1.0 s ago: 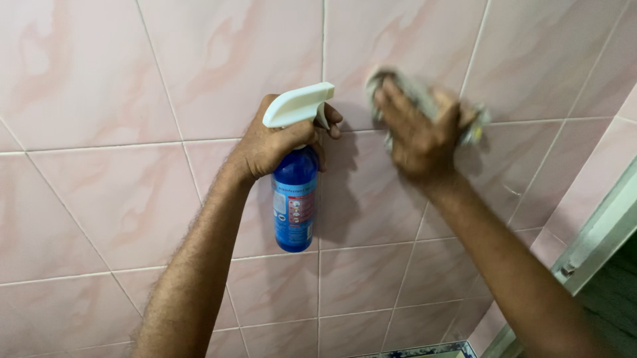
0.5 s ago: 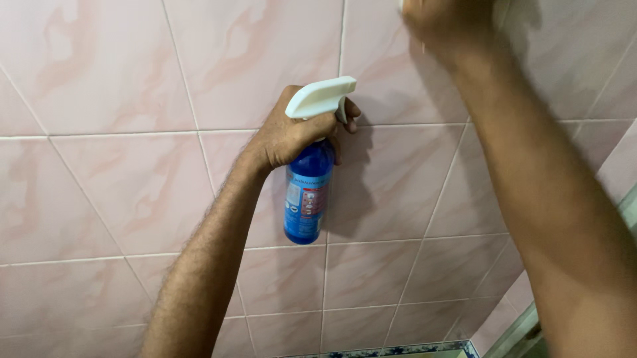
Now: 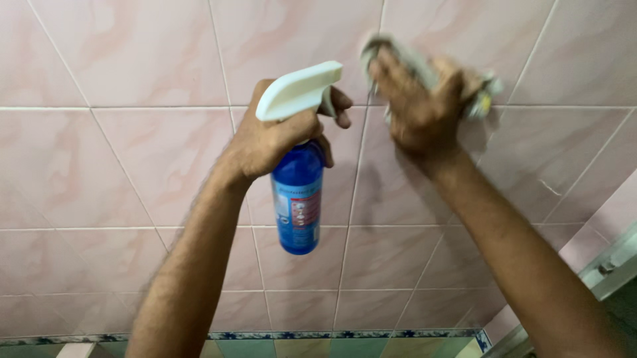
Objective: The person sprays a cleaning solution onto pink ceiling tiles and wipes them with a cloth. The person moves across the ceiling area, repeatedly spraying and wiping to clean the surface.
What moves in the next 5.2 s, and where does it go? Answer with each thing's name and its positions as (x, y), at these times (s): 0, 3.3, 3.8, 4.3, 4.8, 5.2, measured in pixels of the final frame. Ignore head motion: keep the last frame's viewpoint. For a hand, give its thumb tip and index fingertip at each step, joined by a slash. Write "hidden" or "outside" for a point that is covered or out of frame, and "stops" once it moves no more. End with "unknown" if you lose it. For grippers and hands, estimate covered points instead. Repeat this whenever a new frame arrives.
off-white cleaning cloth: (426, 75) hidden hidden (590, 37) (567, 44) (575, 17)
left hand: (315, 117)/(342, 99) (327, 117)/(347, 111) (328, 113)/(345, 107) (328, 117)/(347, 111) (325, 120)/(344, 113) (323, 118)/(341, 111)

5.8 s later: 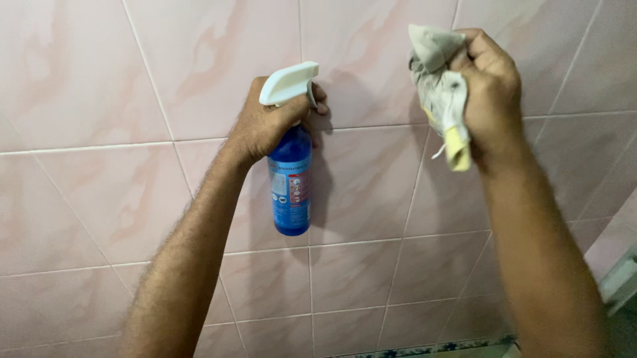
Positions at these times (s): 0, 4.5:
off-white cleaning cloth: (441, 92) (390, 128)
right hand: (461, 51)/(444, 46) (386, 120)/(378, 109)

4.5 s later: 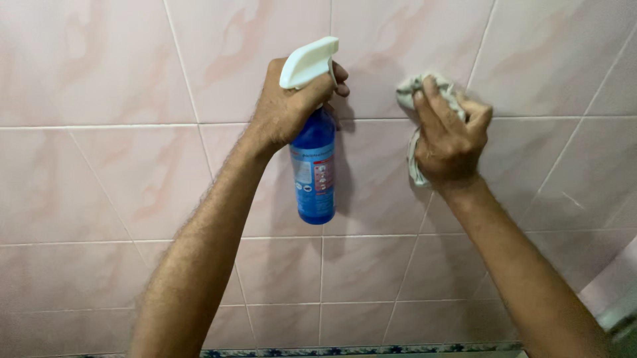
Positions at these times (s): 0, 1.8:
off-white cleaning cloth: (430, 109) (391, 30)
right hand: (426, 101)/(418, 88) outside

